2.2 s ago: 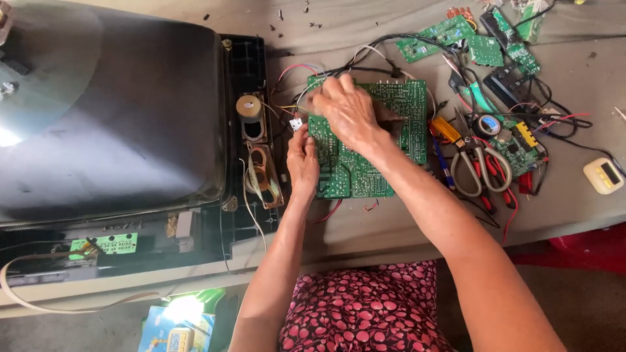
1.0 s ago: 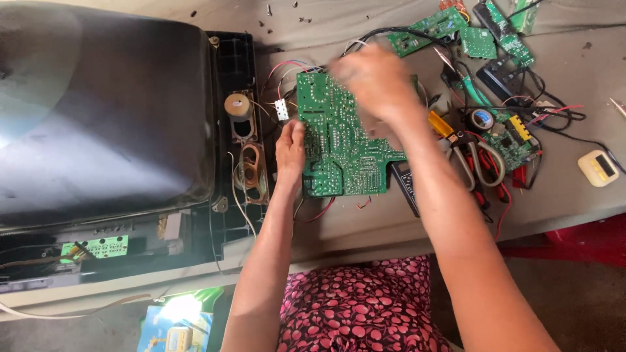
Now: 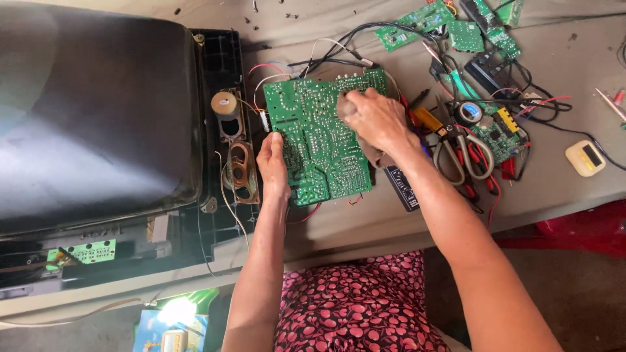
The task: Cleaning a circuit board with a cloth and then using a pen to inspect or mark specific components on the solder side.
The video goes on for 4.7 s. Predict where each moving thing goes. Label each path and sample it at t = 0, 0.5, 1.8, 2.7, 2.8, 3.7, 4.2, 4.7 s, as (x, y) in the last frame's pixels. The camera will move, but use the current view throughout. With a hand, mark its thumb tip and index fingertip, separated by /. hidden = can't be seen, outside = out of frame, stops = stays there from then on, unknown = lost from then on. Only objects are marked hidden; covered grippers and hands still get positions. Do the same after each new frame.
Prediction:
brown cloth rag: (367, 143) (384, 135) (319, 156) (312, 130) (340, 106) (332, 126) (382, 125) (399, 153)
left hand: (278, 135)/(279, 134) (281, 129)/(280, 128) (275, 131)/(283, 128) (273, 131)/(280, 130) (274, 132)/(280, 129) (273, 133)/(281, 131) (272, 134)/(281, 134) (288, 149)/(272, 138)
right hand: (347, 120)/(346, 106) (368, 111)/(367, 106) (282, 128)/(287, 133) (274, 95)/(283, 94) (279, 106)/(280, 111) (311, 84)/(305, 99) (372, 101)/(375, 73) (385, 136)/(383, 122)

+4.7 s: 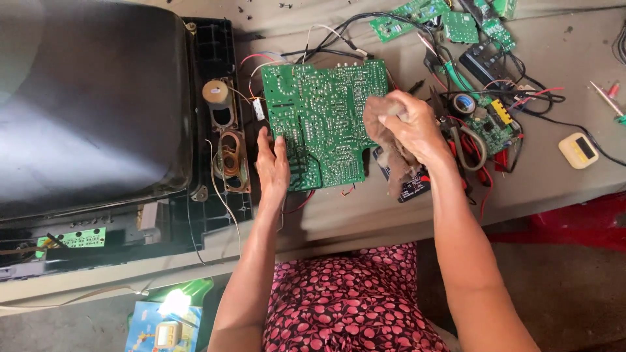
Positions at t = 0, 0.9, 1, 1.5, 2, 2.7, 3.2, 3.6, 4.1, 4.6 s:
brown cloth rag: (389, 142) (363, 137) (369, 140) (359, 165) (374, 167) (380, 180) (368, 180) (336, 192) (337, 193) (334, 199)
left hand: (279, 138)/(263, 127) (268, 143)/(269, 132) (269, 143)/(270, 132) (268, 145)/(271, 134) (269, 144)/(270, 132) (269, 144)/(272, 134) (267, 143)/(272, 133) (271, 145)/(271, 134) (267, 144)/(273, 130) (254, 144)/(270, 131)
right hand: (375, 124)/(374, 110) (347, 110)/(345, 105) (351, 116)/(350, 109) (347, 149)/(346, 141) (362, 142)/(364, 139) (364, 152)/(367, 150) (352, 161)/(354, 152) (321, 168)/(309, 159) (322, 168)/(309, 159) (305, 171)/(292, 168)

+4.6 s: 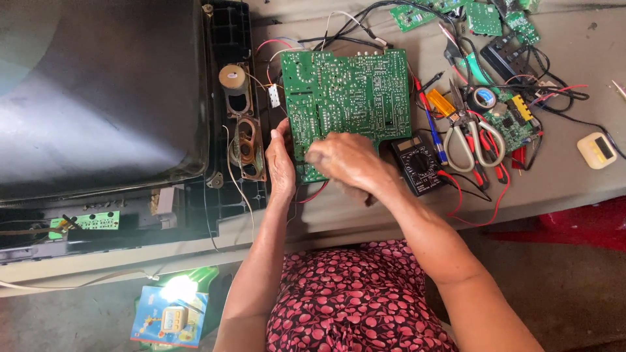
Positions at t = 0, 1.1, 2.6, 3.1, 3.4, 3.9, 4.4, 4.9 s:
brown cloth rag: (352, 190) (340, 181) (348, 190) (346, 201) (368, 195) (386, 201) (397, 195) (412, 184)
right hand: (324, 160)/(310, 156) (318, 153)/(303, 141) (329, 168)/(321, 167) (325, 182)/(315, 175) (353, 171)/(343, 167) (364, 168)/(354, 162) (387, 170)/(378, 163) (402, 160)/(395, 148)

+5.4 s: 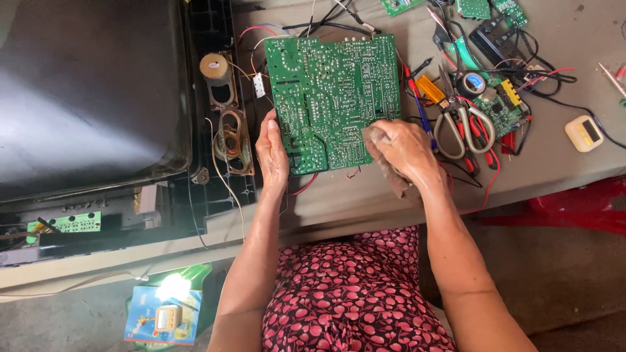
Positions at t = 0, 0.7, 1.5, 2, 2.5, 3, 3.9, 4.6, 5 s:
brown cloth rag: (386, 166) (390, 174) (409, 152) (526, 150) (542, 154) (485, 158) (272, 185) (307, 203) (291, 194)
blue pen-like tool: (426, 123) (426, 123) (426, 123) (426, 123) (426, 123) (426, 123) (426, 123) (424, 111) (433, 87)
left hand: (270, 123)/(279, 112) (273, 115)/(274, 108) (275, 112)/(279, 104) (285, 108)/(282, 102) (292, 112)/(288, 98) (286, 110)/(289, 103) (252, 184)/(254, 165) (296, 212)/(300, 202) (279, 204)/(281, 195)
right hand: (377, 143)/(370, 134) (379, 151)/(371, 141) (394, 120)/(391, 112) (540, 120)/(549, 117) (550, 123)/(551, 120) (483, 133)/(482, 114) (302, 178)/(289, 133) (423, 128)/(435, 123) (428, 103)/(425, 98)

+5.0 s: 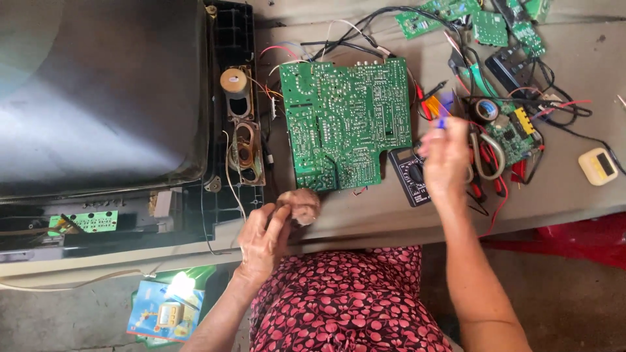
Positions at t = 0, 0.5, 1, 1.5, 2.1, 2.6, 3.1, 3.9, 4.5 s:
brown cloth rag: (298, 208) (302, 205) (274, 206) (298, 223) stops
blue pen-like tool: (443, 115) (277, 42) (285, 29) (333, 22) (361, 96) (351, 92) (343, 84) (323, 90) (323, 79)
left hand: (286, 218)/(289, 209) (318, 229)/(298, 202) (310, 212)/(307, 211) (306, 160)/(282, 140) (293, 152)/(283, 128) stops
right hand: (437, 130)/(434, 125) (284, 49)/(289, 53) (285, 37)/(288, 45) (341, 39)/(346, 32) (373, 114)/(366, 93) (367, 97)/(367, 85) (347, 92)/(348, 79) (329, 92)/(328, 82) (314, 81)/(309, 74)

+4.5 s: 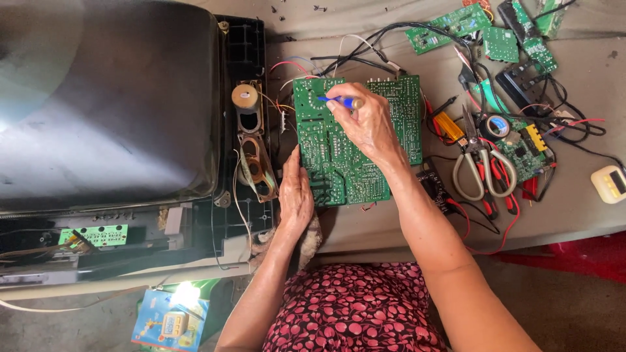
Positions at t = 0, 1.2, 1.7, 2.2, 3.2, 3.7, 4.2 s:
blue pen-like tool: (340, 101) (348, 103) (362, 104) (358, 110) (356, 113) (361, 114) (347, 115)
right hand: (331, 102)/(327, 95) (343, 107)/(337, 103) (359, 108)/(351, 102) (355, 113)/(347, 109) (354, 114)/(348, 110) (362, 113)/(355, 109) (346, 117)/(340, 112)

